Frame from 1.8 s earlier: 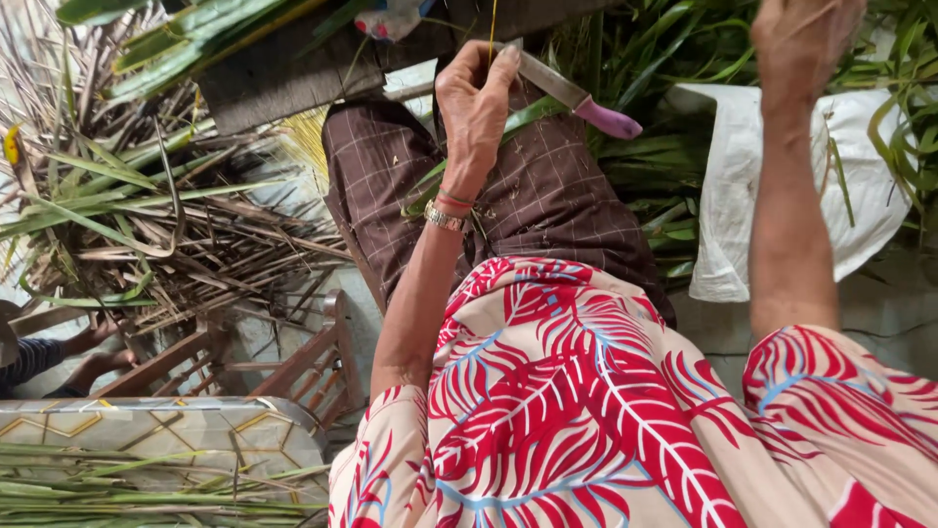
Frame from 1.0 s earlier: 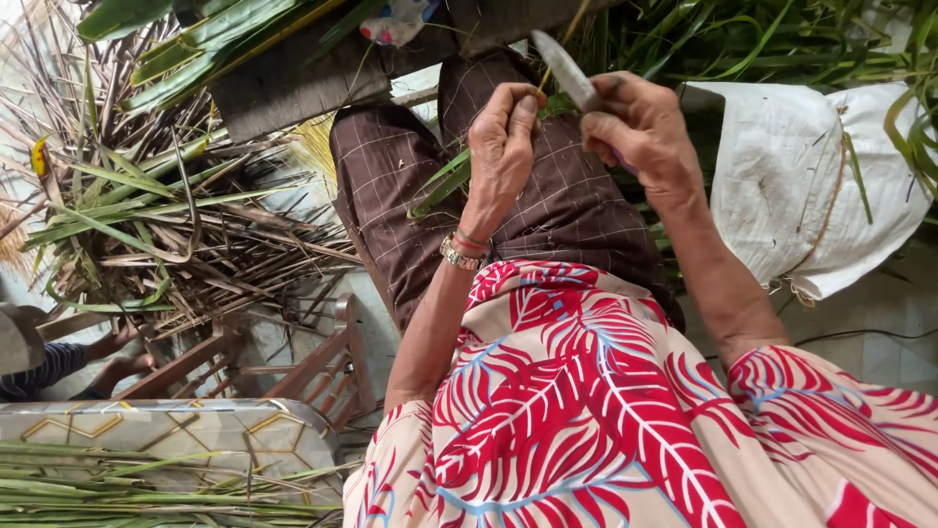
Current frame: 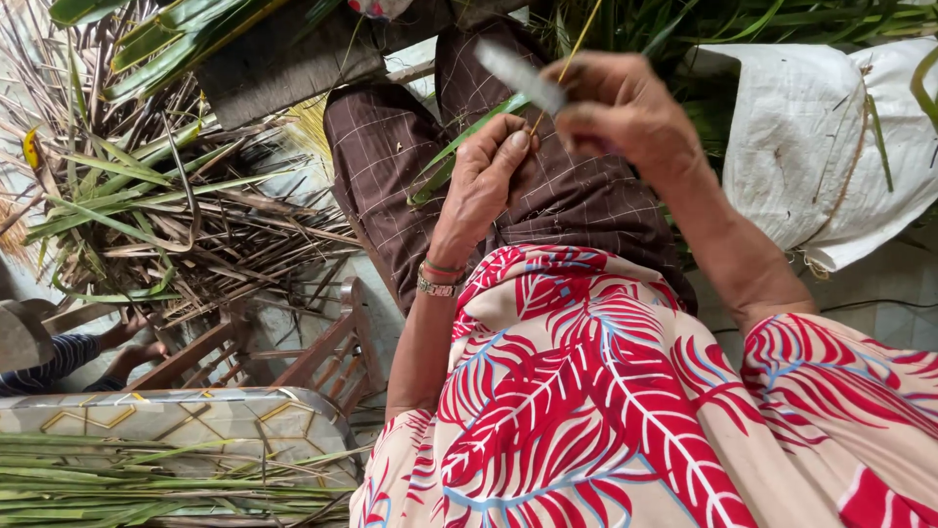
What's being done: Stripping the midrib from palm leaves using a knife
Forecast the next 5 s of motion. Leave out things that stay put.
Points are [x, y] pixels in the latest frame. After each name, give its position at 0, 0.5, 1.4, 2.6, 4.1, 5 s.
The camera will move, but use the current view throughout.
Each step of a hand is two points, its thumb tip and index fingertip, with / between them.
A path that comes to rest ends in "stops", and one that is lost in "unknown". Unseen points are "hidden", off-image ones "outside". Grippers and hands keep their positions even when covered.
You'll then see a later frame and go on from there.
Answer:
knife with purple handle: [554, 100] [588, 66] [573, 68] [525, 124] [579, 75] [622, 65]
thin yellow palm midrib: [564, 70] [562, 87] [541, 81] [512, 105] [443, 116] [486, 141]
left hand: [524, 139]/[535, 143] [518, 158]/[527, 171] [478, 182]/[478, 178] [481, 163]/[484, 158] [429, 161]/[437, 160] [465, 181]/[470, 182]
right hand: [561, 122]/[540, 85] [588, 80]/[564, 58] [565, 83]/[549, 62] [525, 146]/[507, 107] [573, 85]/[572, 55] [601, 40]/[591, 21]

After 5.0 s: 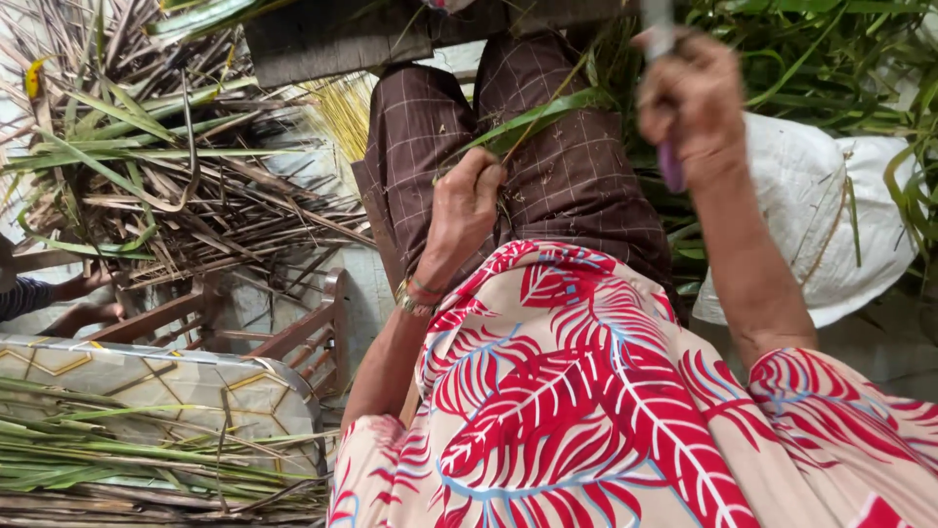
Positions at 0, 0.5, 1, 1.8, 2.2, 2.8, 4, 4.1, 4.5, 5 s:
knife with purple handle: [664, 88] [612, 112] [648, 101] [583, 138] [571, 151] [647, 105] [748, 141] [750, 146] [717, 151] [686, 152]
thin yellow palm midrib: [525, 135] [513, 161] [509, 200] [523, 144] [519, 163] [477, 232] hidden hidden hidden hidden
left hand: [497, 171]/[500, 173] [502, 167]/[504, 174] [520, 194]/[520, 194] [507, 160]/[513, 166] [514, 174]/[518, 176] [510, 212]/[508, 211] [232, 213]/[224, 203] [260, 219]/[253, 209] [320, 193]/[296, 184] outside
right hand: [650, 61]/[643, 41] [607, 83]/[589, 80] [647, 66]/[633, 64] [598, 138]/[588, 98] [566, 131]/[559, 116] [645, 74]/[630, 76] [750, 100]/[741, 101] [749, 103]/[742, 105] [713, 103]/[706, 108] [683, 119]/[679, 118]

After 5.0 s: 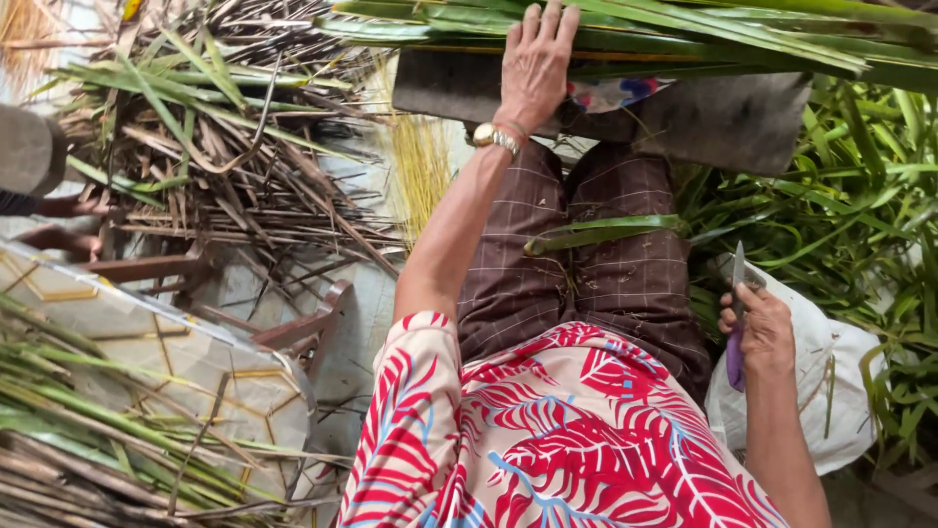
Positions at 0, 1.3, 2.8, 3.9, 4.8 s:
knife with purple handle: [736, 314] [680, 272] [749, 214] [781, 279] [714, 274]
green palm leaf with midrib: hidden [747, 177] [647, 194] [825, 240] [674, 84]
left hand: [553, 54]/[569, 5] [646, 192]/[638, 191] [366, 293]/[373, 287] [718, 273]/[731, 263] [640, 161]/[653, 169]
right hand: [743, 286]/[738, 283] [680, 257]/[672, 247] [753, 183]/[751, 184] [839, 248]/[793, 212] unknown

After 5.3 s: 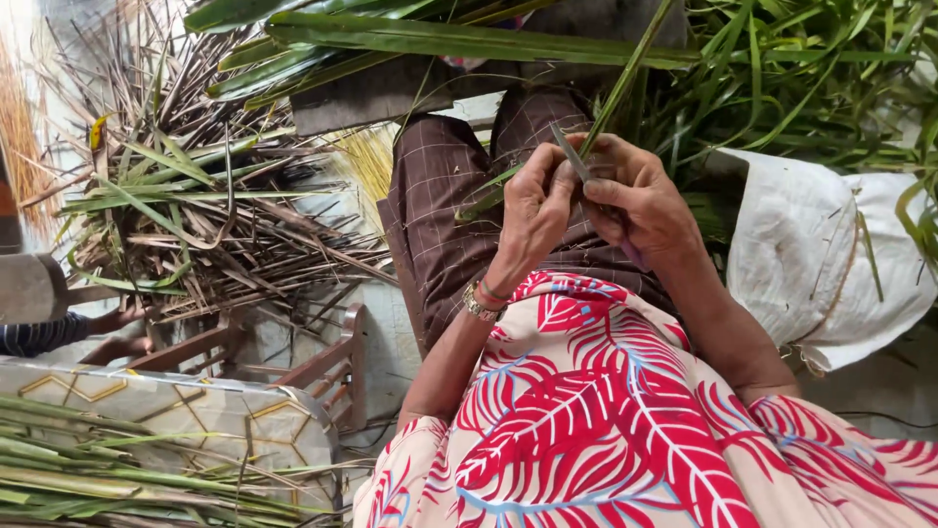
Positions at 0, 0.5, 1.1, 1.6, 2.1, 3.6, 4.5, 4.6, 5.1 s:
knife with purple handle: [596, 197] [601, 204] [666, 139] [714, 116] [823, 101] [587, 213] [616, 169] [608, 183] [586, 198]
green palm leaf with midrib: [633, 62] [631, 102] [631, 136] [612, 145] [553, 131] [638, 121] [623, 118] [624, 112] [624, 128]
left hand: [575, 163]/[584, 168] [581, 172]/[594, 176] [549, 232]/[549, 242] [444, 281]/[437, 290] [376, 298]/[378, 303] [575, 184]/[588, 193] [573, 206]/[577, 217] [564, 200]/[569, 211] [572, 199]/[569, 206]
right hand: [587, 186]/[577, 140] [597, 192]/[593, 163] [674, 94]/[654, 85] [728, 61]/[726, 64] [866, 43]/[843, 43] [585, 223]/[578, 178] [616, 174]/[605, 136] [600, 189]/[590, 148] [591, 209]/[576, 177]

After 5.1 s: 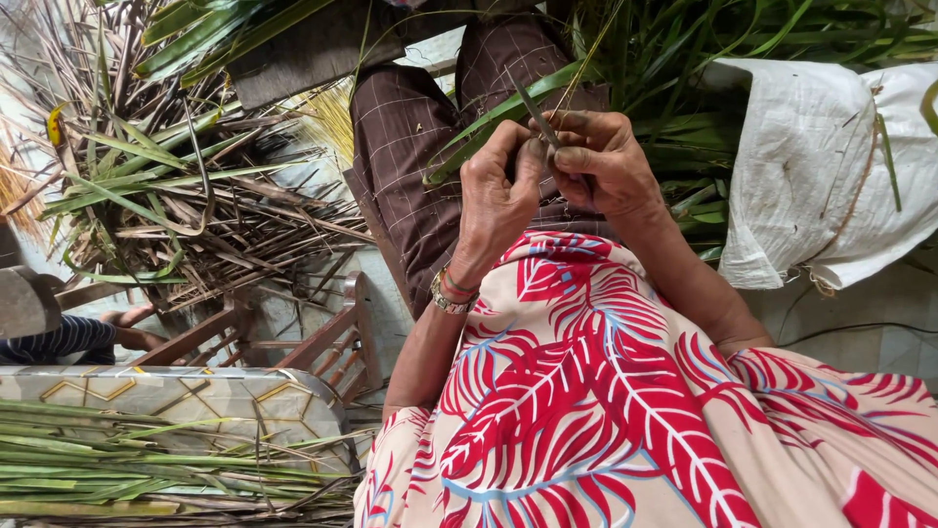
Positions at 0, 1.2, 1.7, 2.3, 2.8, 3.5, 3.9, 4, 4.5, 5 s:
knife with purple handle: [555, 144] [654, 50] [688, 30] [815, 12] [872, 25] [545, 160] [555, 138] [537, 157] [575, 108] [696, 36]
green palm leaf with midrib: [589, 56] [569, 80] [557, 83] [554, 73] [579, 53] [631, 10] [620, 27] [615, 34] [632, 9] [597, 59]
left hand: [538, 148]/[536, 156] [425, 251]/[422, 255] [332, 293]/[336, 290] [216, 310]/[213, 301] [292, 227]/[290, 221] [500, 179]/[509, 186] [498, 195]/[500, 192] [495, 190]/[499, 191] [489, 215]/[495, 215] [405, 242]/[412, 239]
right hand: [562, 156]/[543, 120] outside outside outside outside [541, 159]/[521, 131] [552, 148]/[531, 119] [540, 161]/[521, 135] [580, 114]/[555, 94] outside

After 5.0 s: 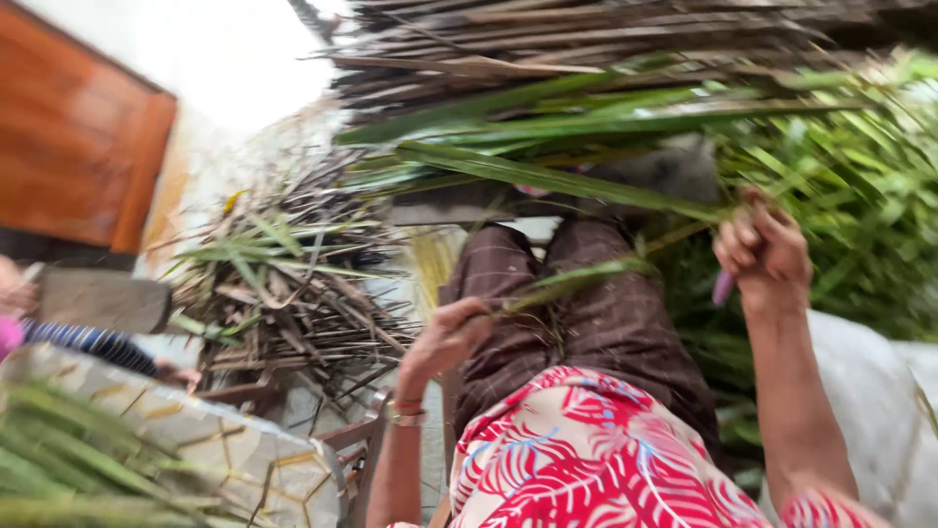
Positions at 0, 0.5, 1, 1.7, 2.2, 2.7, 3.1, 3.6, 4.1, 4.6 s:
knife with purple handle: [740, 246] [847, 209] [899, 228] [610, 274] [649, 255] [728, 243] [740, 250] [728, 254] [681, 266] [680, 265]
green palm leaf with midrib: [667, 239] [679, 234] [622, 205] [677, 219] [673, 228] [671, 246] [663, 252] [626, 228] [694, 245] [716, 230]
left hand: [487, 325]/[493, 324] [434, 310]/[440, 309] [437, 300]/[441, 303] [574, 283]/[574, 287] [548, 304]/[550, 313] [470, 337]/[473, 342] [441, 345]/[443, 351] [451, 342]/[450, 352] [507, 329]/[508, 342] [576, 313]/[582, 319]
right hand: [764, 213]/[749, 192] [874, 186]/[857, 169] [932, 186]/[914, 176] [608, 281]/[609, 258] [647, 261]/[646, 241] [727, 230]/[716, 216] [744, 226]/[733, 212] [715, 245]/[711, 217] [676, 270]/[672, 256] [672, 268]/[666, 252]

